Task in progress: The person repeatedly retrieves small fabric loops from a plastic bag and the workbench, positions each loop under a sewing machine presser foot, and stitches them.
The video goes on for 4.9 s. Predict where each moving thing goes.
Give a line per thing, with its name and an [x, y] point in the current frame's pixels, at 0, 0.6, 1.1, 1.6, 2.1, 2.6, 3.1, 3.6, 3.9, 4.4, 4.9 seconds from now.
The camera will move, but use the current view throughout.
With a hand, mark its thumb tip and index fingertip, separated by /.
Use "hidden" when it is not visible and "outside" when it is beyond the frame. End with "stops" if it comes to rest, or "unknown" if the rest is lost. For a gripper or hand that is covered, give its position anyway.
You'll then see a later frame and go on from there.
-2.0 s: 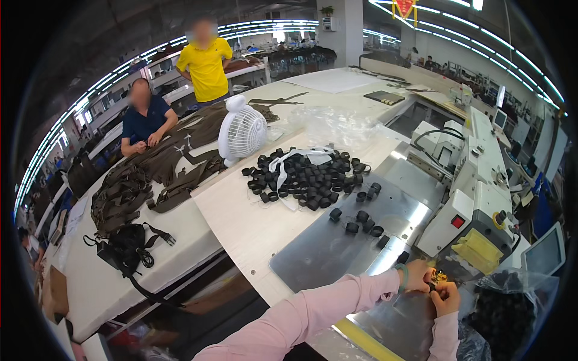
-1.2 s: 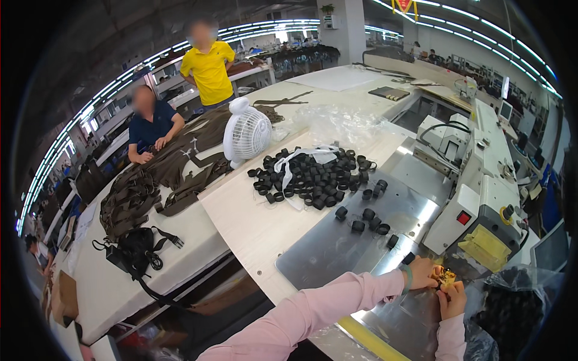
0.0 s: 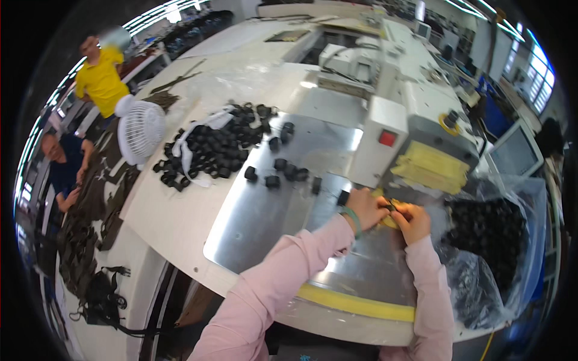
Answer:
black fabric loop: [391, 207] [392, 212] [392, 209] [392, 211] [391, 208] [400, 212] [374, 217] [344, 191] stops
left hand: [386, 211]/[382, 204] [386, 215]/[381, 208] [384, 212]/[378, 207] [383, 213]/[378, 206] [385, 210]/[379, 204] [393, 217]/[387, 211] [366, 220]/[366, 215] [265, 163]/[261, 147] [296, 180]/[296, 164] [375, 240]/[372, 236] [397, 245]/[401, 227]
right hand: [393, 215]/[398, 209] [395, 218]/[399, 215] [394, 217]/[399, 214] [394, 216]/[399, 213] [393, 215]/[398, 211] [402, 218]/[408, 213] [384, 234]/[389, 226] [401, 235]/[405, 228] [463, 240]/[467, 230] [468, 217]/[468, 213] [405, 231]/[408, 229]

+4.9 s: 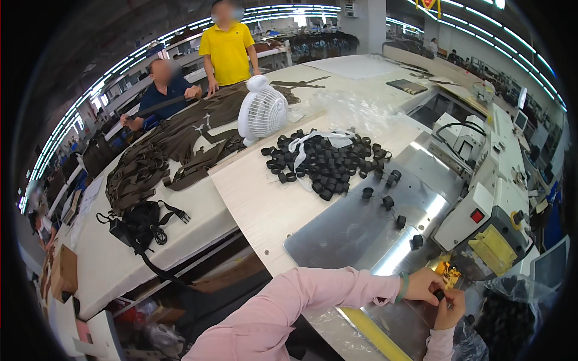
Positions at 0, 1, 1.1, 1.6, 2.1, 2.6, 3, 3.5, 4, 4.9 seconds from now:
black fabric loop: [439, 294] [433, 290] [435, 288] [439, 280] [438, 274] [439, 273] [443, 274] [447, 275] [447, 273] [435, 291]
left hand: [434, 304]/[443, 290] [427, 290]/[433, 283] [428, 287]/[434, 282] [428, 275]/[431, 272] [433, 277]/[433, 267] [436, 275]/[433, 268] [439, 275]/[436, 268] [442, 278]/[437, 267] [441, 277]/[437, 268] [432, 291]/[431, 288]
right hand: [444, 296]/[447, 295] [431, 300]/[438, 297] [433, 298]/[440, 295] [438, 290]/[444, 282] [440, 283]/[442, 278] [439, 282]/[446, 280] [442, 282]/[449, 280] [448, 283]/[453, 281] [448, 282]/[453, 280] [431, 293]/[438, 292]

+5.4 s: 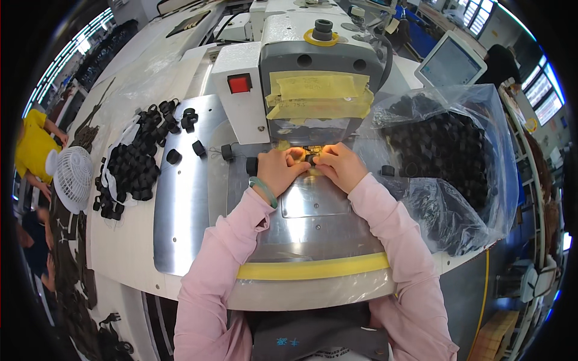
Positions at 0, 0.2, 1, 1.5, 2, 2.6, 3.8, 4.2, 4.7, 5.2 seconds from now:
black fabric loop: [311, 159] [309, 157] [314, 154] [323, 153] [317, 149] [300, 182] hidden [239, 162] stops
black fabric loop: hidden hidden hidden hidden hidden hidden hidden [320, 164] [323, 175] [329, 177]
left hand: [306, 166]/[299, 158] [307, 162]/[300, 155] [309, 158]/[302, 154] [320, 160]/[309, 145] [318, 155]/[305, 152] [301, 186]/[299, 172] [284, 187]/[281, 168] [322, 186]/[326, 162] [319, 187]/[320, 168] [327, 193]/[322, 173]
right hand: [320, 169]/[321, 164] [319, 162]/[322, 157] [320, 160]/[326, 154] [334, 157]/[338, 152] [331, 154]/[335, 148] [313, 186]/[320, 179] [393, 158]/[394, 149] [329, 171]/[333, 175] [331, 166]/[332, 164] [327, 171]/[333, 168]

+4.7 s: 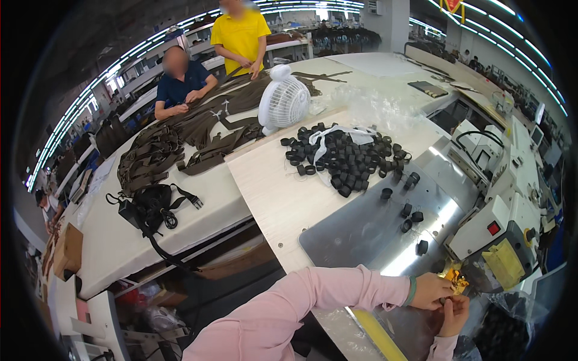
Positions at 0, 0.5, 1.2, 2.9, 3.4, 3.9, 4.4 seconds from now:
black fabric loop: [444, 300] [447, 304] [436, 296] [447, 281] [447, 276] [452, 281] [453, 280]
left hand: [438, 305]/[450, 294] [439, 312]/[451, 299] [433, 302]/[445, 292] [442, 281]/[441, 272] [444, 281]/[441, 275] [447, 285]/[442, 275] [446, 286]/[444, 270]
right hand: [452, 299]/[453, 298] [448, 300]/[452, 301] [440, 301]/[445, 297] [447, 290]/[451, 290] [448, 287]/[453, 287] [453, 291]/[457, 291] [452, 290]/[457, 289]

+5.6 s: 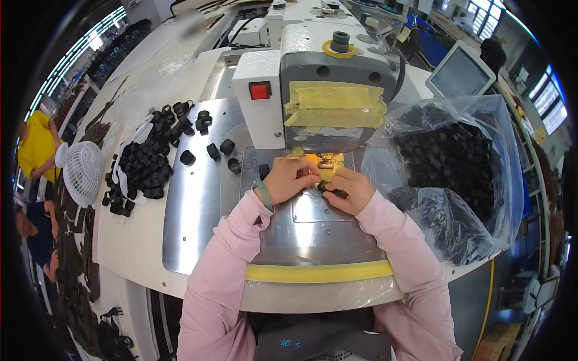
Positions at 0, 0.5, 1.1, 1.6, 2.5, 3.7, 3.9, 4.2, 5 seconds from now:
black fabric loop: [322, 185] [325, 164] [324, 164] [325, 165] [336, 160] [273, 168] stops
black fabric loop: hidden hidden hidden hidden hidden hidden hidden [411, 197] [393, 159]
left hand: [317, 180]/[315, 180] [320, 168]/[312, 162] [320, 167]/[314, 162] [320, 169]/[313, 163] [329, 167]/[318, 157] outside outside outside outside
right hand: [330, 196]/[335, 189] [333, 171]/[337, 166] [332, 170]/[337, 165] [332, 171]/[337, 165] [343, 167]/[346, 163] [322, 240]/[321, 232] [386, 199]/[388, 191] [413, 209]/[415, 187] [393, 158]/[393, 155]

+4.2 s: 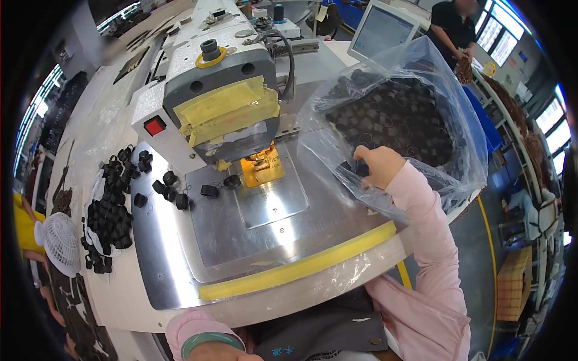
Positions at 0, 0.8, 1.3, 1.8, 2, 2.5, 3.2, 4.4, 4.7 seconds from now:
black fabric loop: [360, 168] [328, 136] [267, 167] [268, 196] [274, 207] [267, 174] [261, 165] stops
left hand: outside outside [252, 192]/[248, 186] [259, 198]/[265, 182] [268, 212]/[271, 196] [253, 189]/[254, 180] [263, 173]/[254, 168] [261, 171]/[251, 168] [260, 168]/[251, 166]
right hand: [366, 179]/[361, 157] [327, 136]/[326, 132] [269, 169]/[267, 181] [273, 192]/[282, 204] [274, 198]/[289, 208] [275, 180]/[275, 171] [271, 169]/[269, 165] [272, 168]/[277, 160] [270, 167]/[276, 159]

